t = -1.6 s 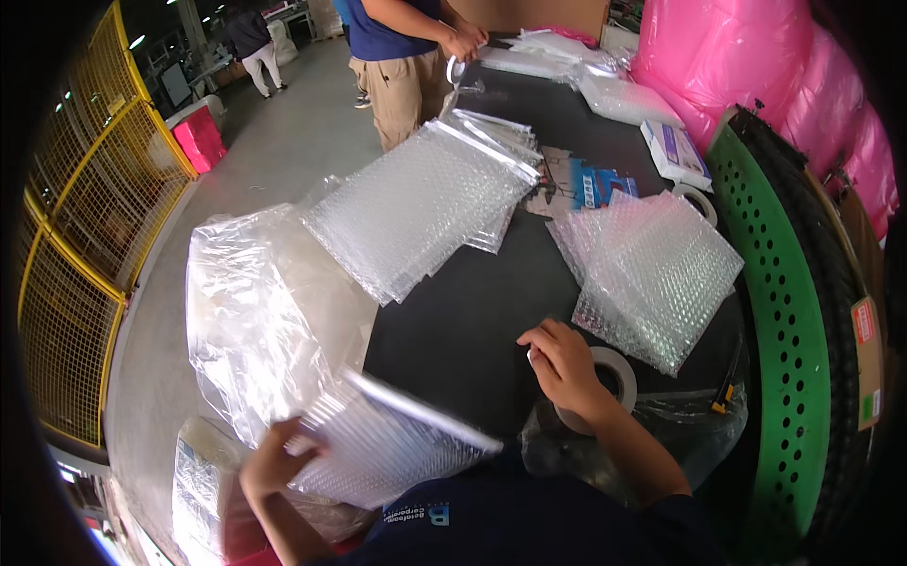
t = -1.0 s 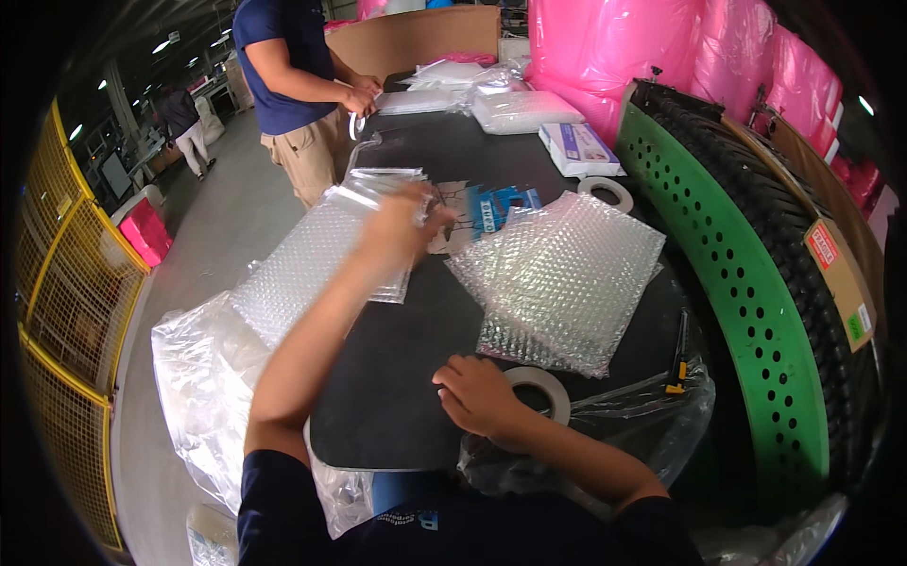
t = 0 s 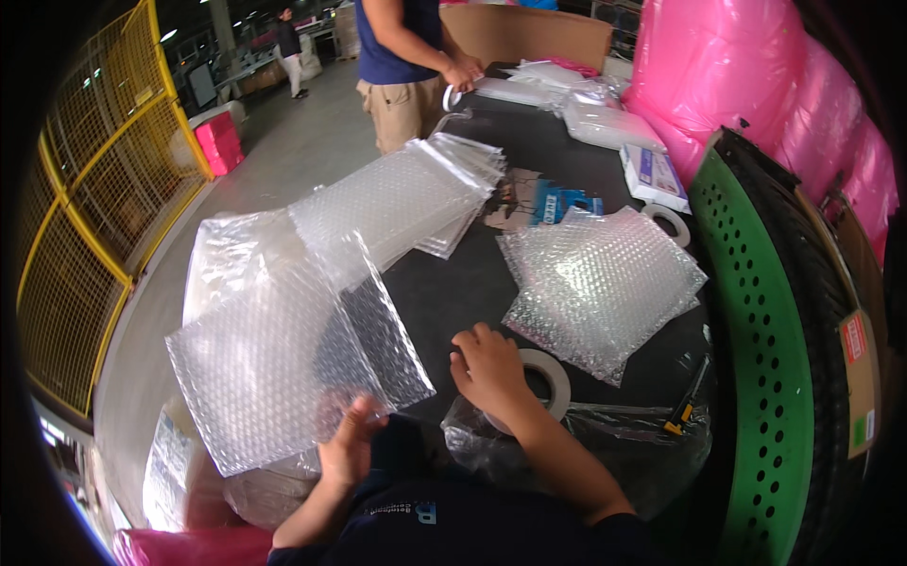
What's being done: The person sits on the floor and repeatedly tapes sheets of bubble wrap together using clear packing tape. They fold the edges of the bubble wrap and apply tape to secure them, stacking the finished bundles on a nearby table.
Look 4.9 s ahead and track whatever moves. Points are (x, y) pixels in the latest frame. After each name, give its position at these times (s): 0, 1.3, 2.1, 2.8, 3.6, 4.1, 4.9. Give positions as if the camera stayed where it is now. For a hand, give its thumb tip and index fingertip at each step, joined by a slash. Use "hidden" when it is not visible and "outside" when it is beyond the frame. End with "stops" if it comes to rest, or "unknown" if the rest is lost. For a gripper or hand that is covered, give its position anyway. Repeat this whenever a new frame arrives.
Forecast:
clear bubble wrap pouch: (295, 357) (395, 382) stops
white tape roll: (530, 389) (522, 388) (531, 412) (494, 451) (502, 460) (505, 467) (507, 465)
left hand: (356, 404)/(352, 392) (482, 361)/(486, 370) (459, 353)/(464, 353) (454, 292)/(458, 268) (457, 293)/(460, 263) (458, 294)/(460, 263) (457, 296)/(460, 275)
right hand: (455, 356)/(460, 349) (470, 363)/(473, 330) (553, 408)/(572, 384) (487, 456)/(481, 427) (478, 459)/(493, 436) (473, 461)/(498, 441) (474, 461)/(501, 443)

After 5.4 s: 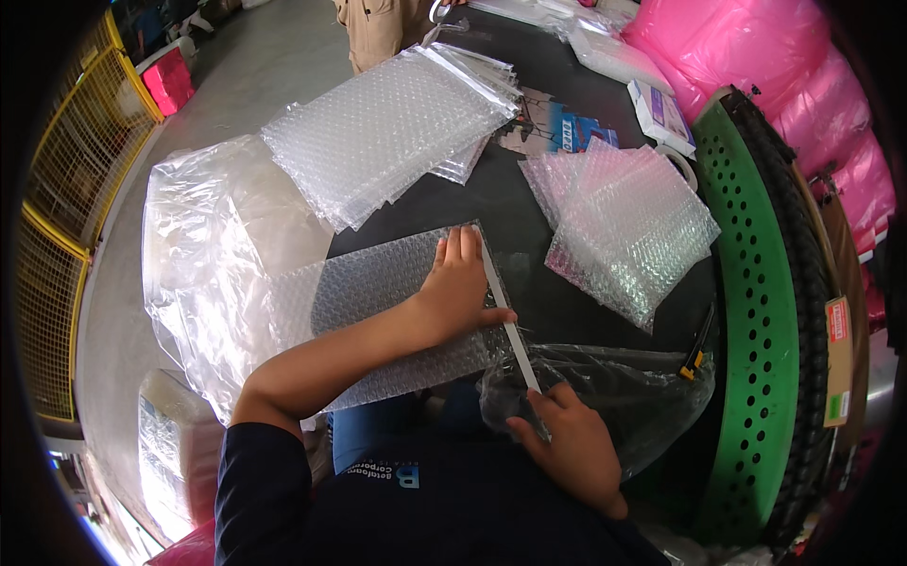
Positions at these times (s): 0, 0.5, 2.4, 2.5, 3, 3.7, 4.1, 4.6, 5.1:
clear bubble wrap pouch: (385, 311) (380, 319) (347, 353) (344, 354) (346, 366) (352, 134) stops
clear bubble wrap pouch: (638, 233) (638, 233) (638, 233) (638, 233) (638, 233) (654, 231) (693, 134) (353, 370) (362, 345)
white tape roll: (547, 422) (546, 426) (547, 338) (545, 338) (545, 339) (531, 337) (533, 335) (545, 334) (546, 341)
left hand: (508, 317)/(471, 233) (482, 365)/(513, 359) (431, 331)/(460, 312) (426, 344)/(452, 323) (307, 375)/(256, 315) (616, 254)/(599, 183) (517, 185)/(517, 161) (397, 406)/(406, 409) (405, 355)/(431, 378)
right hand: (513, 424)/(535, 395) (517, 430)/(532, 399) (487, 271)/(488, 270) (481, 270)/(483, 269) (476, 276)/(481, 275) (455, 285)/(459, 281) (456, 277)/(458, 270) (470, 263)/(473, 256) (476, 276)/(456, 257)

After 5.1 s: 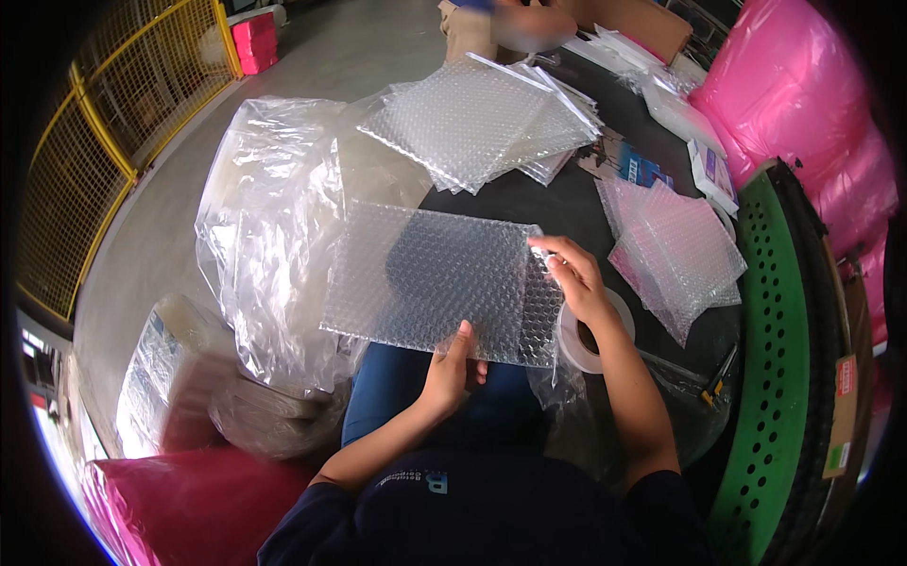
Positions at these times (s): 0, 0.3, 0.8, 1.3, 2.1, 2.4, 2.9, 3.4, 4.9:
clear bubble wrap pouch: (442, 283) (437, 281) (453, 280) (458, 261) (450, 253) (447, 250) (450, 268) (363, 427) (379, 433)
stack of bubble wrap pouches: (672, 255) (672, 255) (672, 255) (672, 255) (705, 228) (367, 423) (369, 454) stops
white tape roll: (595, 331) (599, 326) (603, 327) (597, 319) (595, 309) (602, 311) (607, 315) (607, 314) (575, 442)
left hand: (462, 322)/(478, 352) (467, 326)/(476, 344) (472, 343)/(467, 357) (653, 254)/(612, 215) (411, 88)/(419, 60) (283, 428)/(281, 412) (354, 401)/(321, 344) (393, 463)/(417, 429) (427, 312)/(439, 304)
right hand: (546, 261)/(533, 240) (555, 243)/(532, 237) (563, 269)/(543, 252) (551, 244)/(539, 251) (541, 246)/(538, 224) (576, 219)/(544, 222) (608, 218)/(558, 234) (609, 221)/(588, 209) (572, 423)/(566, 393)

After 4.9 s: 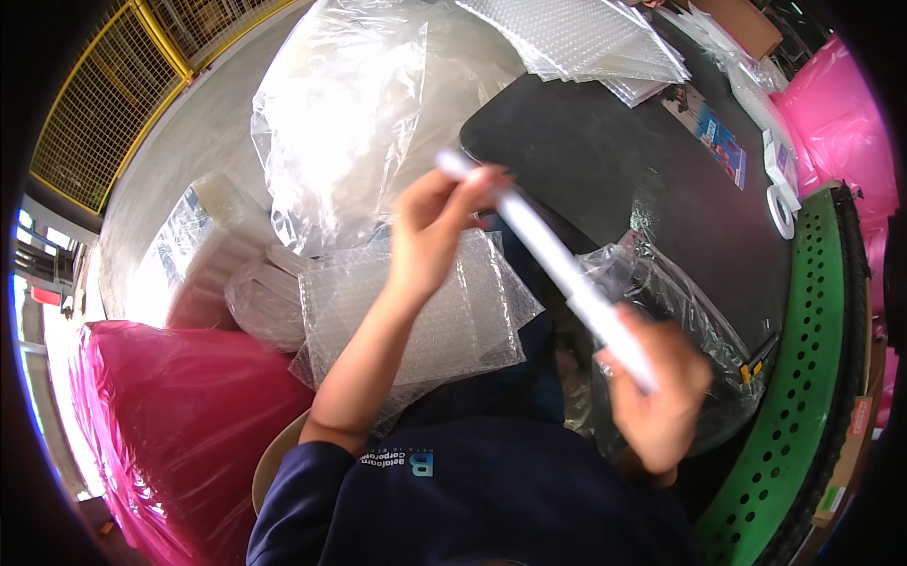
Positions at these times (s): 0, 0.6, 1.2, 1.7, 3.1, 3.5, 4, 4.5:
clear bubble wrap pouch: (414, 314) (414, 314) (414, 314) (414, 314) (414, 314) (414, 314) (398, 322) (390, 323)
white tape roll: (633, 357) (539, 382) (539, 387) (540, 395) (551, 390) (553, 389) (572, 391) (541, 370)
left hand: (498, 174)/(510, 175) (420, 276)/(415, 269) (413, 235)/(411, 238) (409, 241)/(408, 241) (423, 248)/(418, 244) (454, 283)/(443, 259) (497, 350)/(500, 338) (481, 338)/(484, 330)
right hand: (631, 335)/(638, 290) (516, 364)/(505, 339) (530, 388)/(514, 346) (534, 395)/(517, 367) (538, 386)/(525, 362) (537, 387)/(526, 363) (550, 379)/(535, 356) (496, 352)/(512, 330)

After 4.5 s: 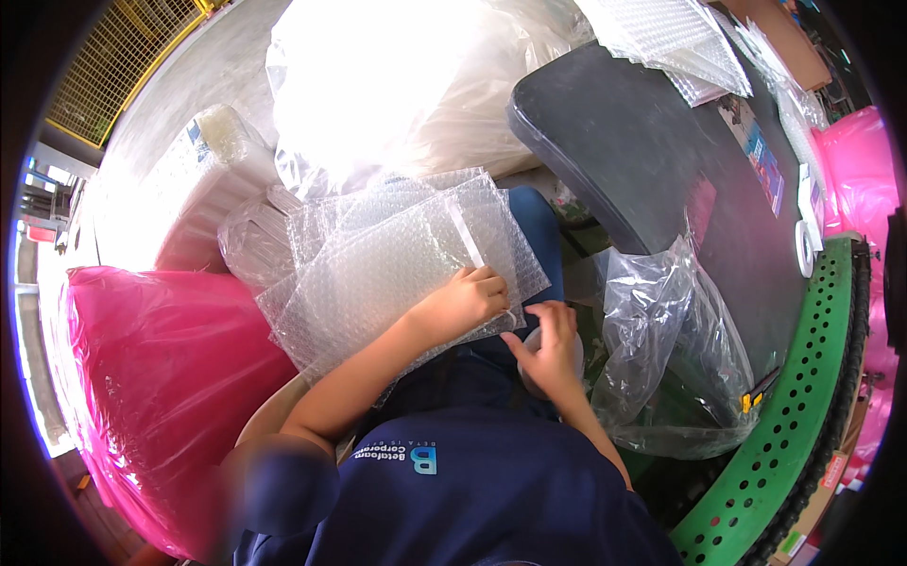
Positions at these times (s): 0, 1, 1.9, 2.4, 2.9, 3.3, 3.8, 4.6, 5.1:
clear bubble wrap pouch: (397, 287) (388, 285) (392, 287) (392, 286) (571, 251) (642, 161) stops
clear bubble wrap pouch: hidden hidden hidden hidden hidden (408, 288) (408, 288) (403, 284) (351, 216)
left hand: (492, 317)/(497, 308) (491, 298)/(498, 300) (432, 276)/(385, 213) (428, 287)/(399, 205) (659, 188)/(665, 158) (687, 285)/(706, 266) (522, 338)/(527, 330) (457, 265)/(456, 184) (295, 215)/(266, 220)
right hand: (506, 334)/(527, 313) (519, 319)/(521, 316) (528, 311)/(531, 308) (502, 314)/(502, 305) (515, 312)/(514, 308) (521, 312)/(521, 306) (532, 339)/(534, 297) (546, 345)/(541, 323) (558, 340)/(564, 318)

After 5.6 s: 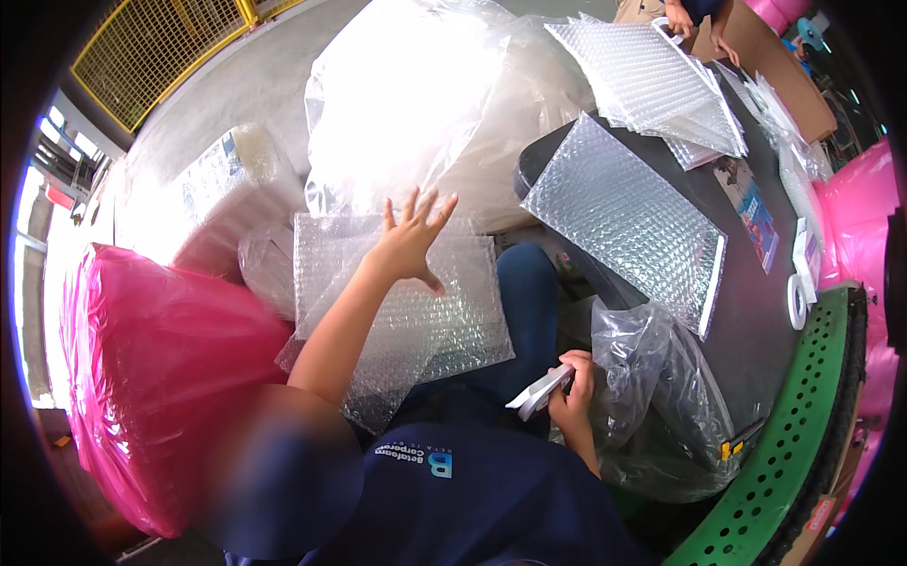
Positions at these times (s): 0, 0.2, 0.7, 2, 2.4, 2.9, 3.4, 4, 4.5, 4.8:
clear bubble wrap pouch: (394, 280) (400, 304) (410, 339) (410, 339) (410, 339) (410, 339) (408, 329) (406, 322) stops
white tape roll: (546, 392) (542, 397) (542, 365) (546, 405) (544, 399) (544, 394) (551, 403) (540, 393) (557, 385) (545, 391)
left hand: (440, 301)/(447, 205) (454, 315)/(450, 227) (498, 285)/(493, 313) (458, 254)/(469, 221) (462, 254)/(470, 223) (463, 257)/(474, 224) (500, 352)/(514, 337) (510, 356)/(512, 351) stops
right hand: (555, 378)/(564, 361) (557, 390)/(569, 374) (544, 364)/(548, 341) (531, 398)/(527, 372) (535, 388)/(530, 367) (533, 380)/(528, 365) (534, 376)/(529, 362) (521, 364)/(531, 352) (516, 362)/(519, 360) (537, 356)/(539, 355)

